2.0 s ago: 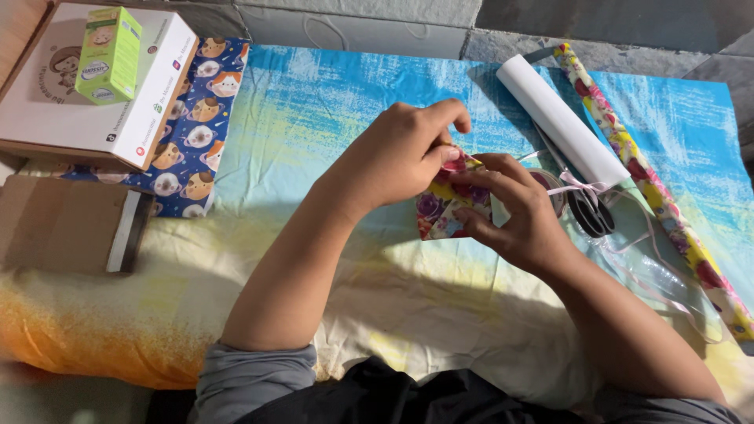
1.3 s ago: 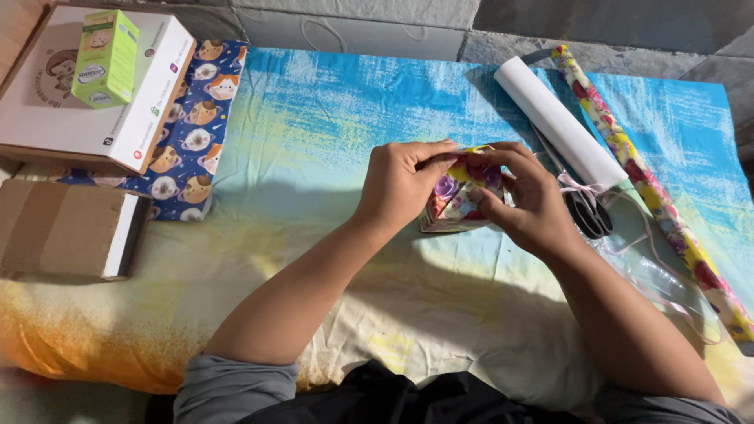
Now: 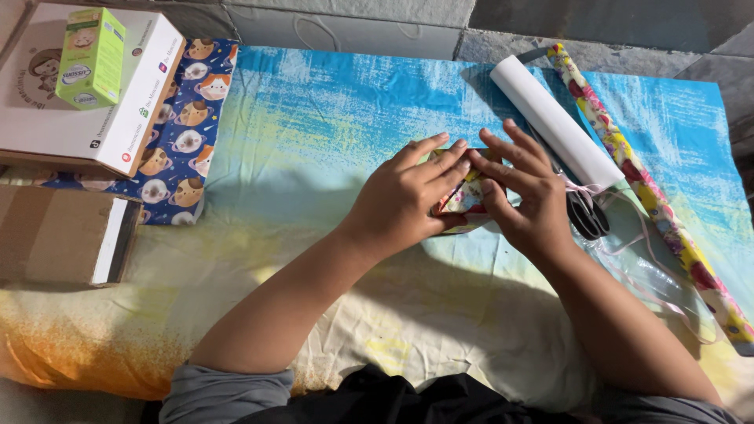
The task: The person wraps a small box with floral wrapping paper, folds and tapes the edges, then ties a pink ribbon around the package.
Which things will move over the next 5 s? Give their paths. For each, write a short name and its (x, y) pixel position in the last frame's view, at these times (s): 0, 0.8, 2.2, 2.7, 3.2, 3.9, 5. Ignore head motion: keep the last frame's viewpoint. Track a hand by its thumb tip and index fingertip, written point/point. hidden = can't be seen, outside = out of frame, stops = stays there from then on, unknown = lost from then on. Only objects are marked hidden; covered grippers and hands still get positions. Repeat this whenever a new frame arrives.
small box wrapped in floral paper: (462, 194) (455, 190) (470, 182) (443, 168) (457, 149) (473, 157) (473, 185)
left hand: (463, 218)/(465, 164) (460, 223)/(442, 136) (476, 210)/(461, 166) (429, 167)/(426, 135) (439, 153)/(399, 109) (426, 188)/(415, 133) (471, 215)/(454, 163)
right hand: (488, 184)/(475, 157) (477, 215)/(471, 173) (462, 208)/(475, 173) (456, 220)/(467, 154) (480, 188)/(529, 113) (508, 181)/(530, 131) (513, 190)/(496, 147)

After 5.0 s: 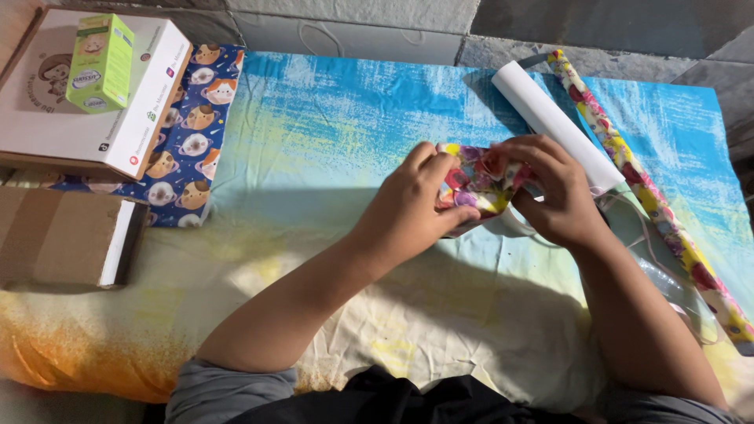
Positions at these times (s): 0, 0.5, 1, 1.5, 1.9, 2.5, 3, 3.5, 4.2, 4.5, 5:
small box wrapped in floral paper: (475, 187) (468, 189) (465, 192) (456, 192) (453, 188) (456, 186) (458, 187) (449, 185) (456, 183) stops
left hand: (473, 217)/(456, 166) (470, 217)/(441, 147) (456, 190)/(438, 131) (452, 163)/(430, 152) (458, 184)/(432, 130) (461, 162)/(433, 120) (448, 183)/(443, 141) (435, 146)/(442, 131) (444, 233)/(437, 107) (460, 234)/(432, 108) (459, 228)/(441, 119)
right hand: (515, 192)/(498, 150) (487, 201)/(501, 146) (502, 163)/(532, 134) (466, 218)/(467, 206) (459, 209)/(466, 201) (454, 212)/(469, 195) (480, 196)/(463, 168) (451, 216)/(447, 173) (455, 205)/(455, 162) (459, 200)/(456, 161) (459, 214)/(463, 173)

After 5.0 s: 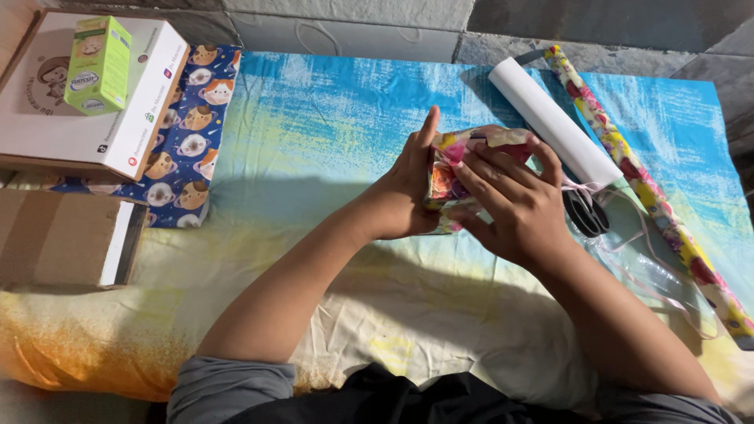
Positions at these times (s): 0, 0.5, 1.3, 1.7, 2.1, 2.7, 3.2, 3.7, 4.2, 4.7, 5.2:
small box wrapped in floral paper: (457, 179) (459, 178) (450, 184) (449, 184) (454, 177) (463, 185) (468, 186) (473, 191) (462, 189) (466, 189) (460, 192)
left hand: (457, 224)/(436, 115) (453, 221)/(426, 106) (419, 145)/(431, 133) (421, 164)/(443, 135) (444, 203)/(436, 178) (445, 213)/(445, 186) (448, 215)/(447, 193) (453, 231)/(449, 212) (440, 214)/(440, 194) (447, 214)/(449, 193) (450, 213)/(455, 183)
right hand: (456, 210)/(459, 169) (441, 208)/(459, 166) (446, 209)/(459, 174) (450, 207)/(462, 179) (461, 202)/(465, 181) (505, 172)/(500, 131) (532, 134)/(523, 154) (492, 156)/(487, 175) (508, 161)/(491, 178) (512, 161)/(502, 170) (502, 189)/(471, 168)

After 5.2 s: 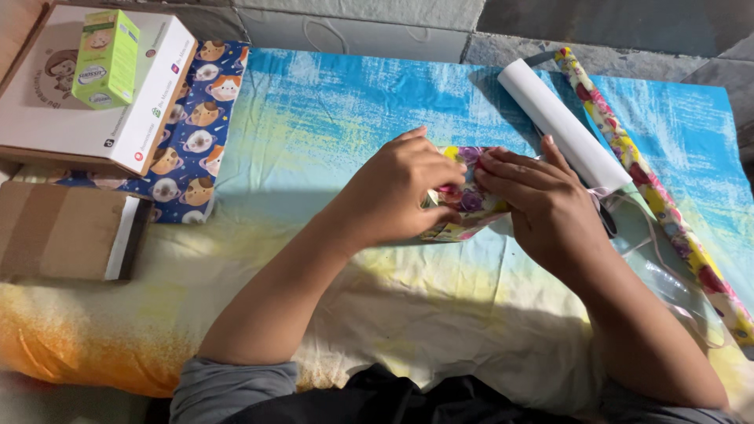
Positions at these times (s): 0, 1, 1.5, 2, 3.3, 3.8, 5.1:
small box wrapped in floral paper: (465, 194) (453, 197) (450, 195) (447, 197) (471, 193) (472, 196) (461, 194)
left hand: (455, 215)/(461, 186) (412, 168)/(446, 163) (412, 181)/(440, 173) (436, 166)/(439, 155) (457, 199)/(464, 185) (454, 197)/(472, 174) (460, 212)/(454, 180)
right hand: (508, 192)/(477, 171) (478, 210)/(463, 170) (478, 208)/(456, 173) (469, 210)/(453, 184) (518, 176)/(516, 165) (499, 189)/(491, 169) (476, 210)/(464, 177)

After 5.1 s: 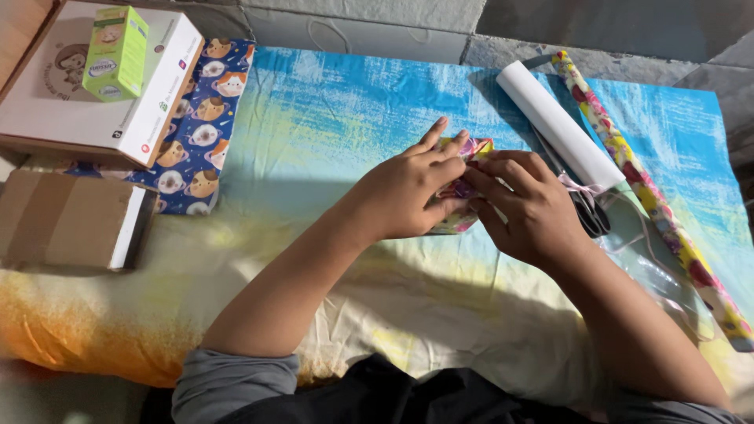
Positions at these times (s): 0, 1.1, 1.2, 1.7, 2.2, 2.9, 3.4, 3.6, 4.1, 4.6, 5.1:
small box wrapped in floral paper: (461, 188) (444, 172) (444, 172) (444, 172) (444, 172) (444, 172) (444, 172) (454, 181) (456, 184) stops
small strip of tape: hidden hidden hidden hidden (526, 181) (560, 190) (517, 155) (492, 142) (472, 162) hidden hidden
left hand: (459, 206)/(454, 175) (534, 222)/(529, 173) (530, 232)/(517, 172) (490, 207)/(507, 184) (511, 200)/(525, 189) (541, 218)/(552, 206) (427, 147)/(409, 111) (462, 162)/(427, 118) (447, 177)/(434, 133) (439, 171)/(438, 128) (443, 178)/(440, 159)
right hand: (475, 204)/(464, 172) (613, 213)/(608, 205) (599, 217)/(598, 213) (561, 245)/(555, 226) (560, 240)/(545, 225) (562, 201)/(557, 208) (524, 161)/(549, 122) (499, 156)/(532, 111) (478, 168)/(515, 118) (475, 174)/(519, 107) (484, 183)/(474, 184)

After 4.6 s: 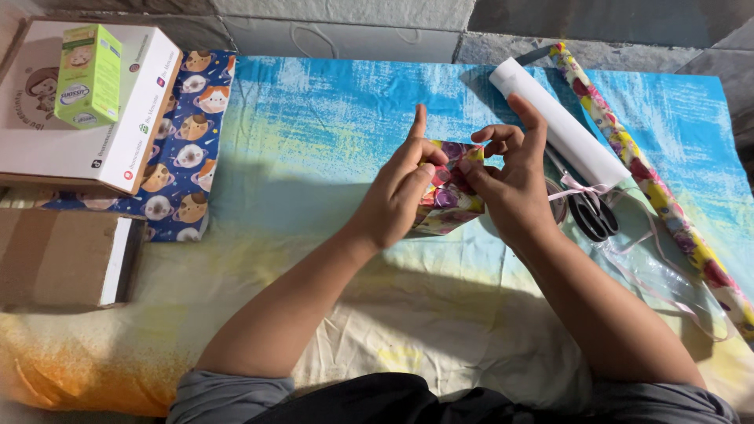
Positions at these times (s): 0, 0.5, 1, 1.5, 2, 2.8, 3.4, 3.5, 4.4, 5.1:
small box wrapped in floral paper: (449, 188) (447, 190) (446, 189) (444, 190) (445, 188) (445, 189) (446, 182) (447, 179) (462, 144) (441, 150)
pink ribbon: (582, 190) (582, 190) (582, 190) (582, 190) (582, 190) (582, 190) (582, 190) (582, 190) (582, 190) (566, 189)
left hand: (430, 173)/(426, 128) (434, 180)/(430, 160) (431, 178)/(431, 169) (432, 170)/(431, 158) (436, 179)/(431, 150) (436, 182)/(430, 136) (432, 196)/(443, 175) (432, 196)/(443, 170) (423, 169)/(398, 144) (424, 157)/(408, 139)
right hand: (467, 173)/(509, 102) (477, 183)/(467, 184) (450, 179)/(454, 175) (446, 182)/(463, 185) (450, 172)/(474, 146) (468, 226)/(459, 158) (458, 212)/(472, 140) (460, 209)/(469, 137) (499, 132)/(512, 126) (564, 169)/(561, 154)

